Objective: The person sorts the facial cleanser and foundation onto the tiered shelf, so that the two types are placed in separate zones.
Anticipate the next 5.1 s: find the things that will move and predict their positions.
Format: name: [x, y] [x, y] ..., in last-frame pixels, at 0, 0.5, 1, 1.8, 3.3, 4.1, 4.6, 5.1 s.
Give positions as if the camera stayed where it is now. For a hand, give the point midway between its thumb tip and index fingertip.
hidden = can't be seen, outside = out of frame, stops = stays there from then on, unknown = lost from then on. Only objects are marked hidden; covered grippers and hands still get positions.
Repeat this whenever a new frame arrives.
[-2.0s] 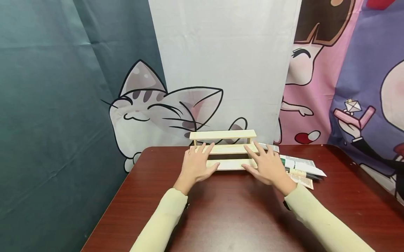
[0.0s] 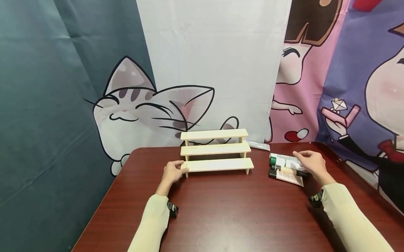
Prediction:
white tube with green cap: [285, 162] [285, 162] [289, 164] [290, 164] [288, 151] [278, 156] [276, 158] [273, 158]
right hand: [297, 153] [303, 156] [308, 164] [307, 167] [297, 147] [284, 148] [279, 151] [276, 151]

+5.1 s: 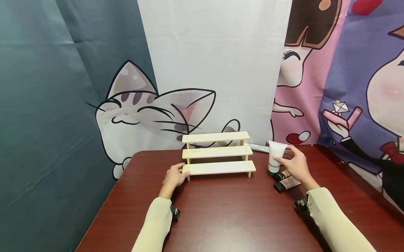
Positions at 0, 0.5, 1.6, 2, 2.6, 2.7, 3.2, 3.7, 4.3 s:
white tube with green cap: [275, 157] [268, 153] [247, 139] [233, 134] [214, 125] [211, 123] [197, 123] [192, 123] [192, 123]
right hand: [278, 153] [272, 147] [249, 131] [236, 126] [216, 117] [213, 116] [199, 114] [194, 114] [194, 115]

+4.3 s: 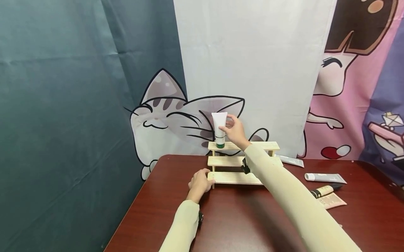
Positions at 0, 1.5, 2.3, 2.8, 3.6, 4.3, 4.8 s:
right hand: [221, 121] [229, 124] [246, 133] [267, 137] [293, 147] [323, 157] [336, 167]

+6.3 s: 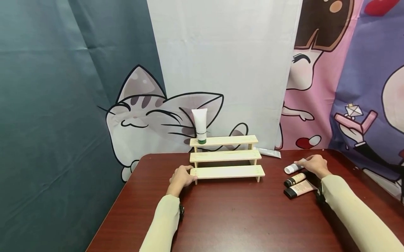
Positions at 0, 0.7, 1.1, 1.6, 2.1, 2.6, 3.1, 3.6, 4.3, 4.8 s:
silver tube with white cap: [296, 167] [296, 166] [294, 163] [288, 152] [273, 143] [247, 134] [234, 128] [223, 126] [216, 126] [214, 127]
right hand: [303, 163] [297, 166] [296, 160] [289, 147] [274, 139] [250, 130] [236, 125] [225, 123] [219, 123] [216, 124]

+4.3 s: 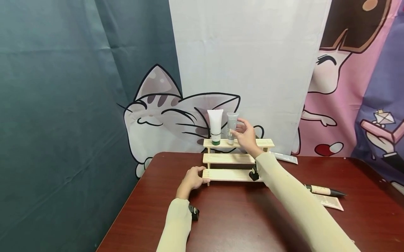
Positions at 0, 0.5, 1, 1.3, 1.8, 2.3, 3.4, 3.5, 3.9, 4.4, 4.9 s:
right hand: [234, 125] [232, 126] [232, 126] [232, 126] [237, 125] [249, 124] [283, 131] [285, 132] [290, 137] [290, 144] [291, 153]

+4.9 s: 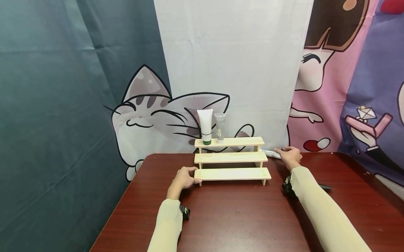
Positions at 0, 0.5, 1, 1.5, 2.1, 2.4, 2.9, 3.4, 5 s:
silver tube with white cap: [272, 154] [271, 154] [272, 154] [272, 154] [272, 156] [276, 161] [280, 163] [281, 159] [255, 130]
right hand: [281, 150] [279, 153] [277, 156] [276, 153] [277, 155] [283, 157] [283, 158] [283, 152] [253, 120]

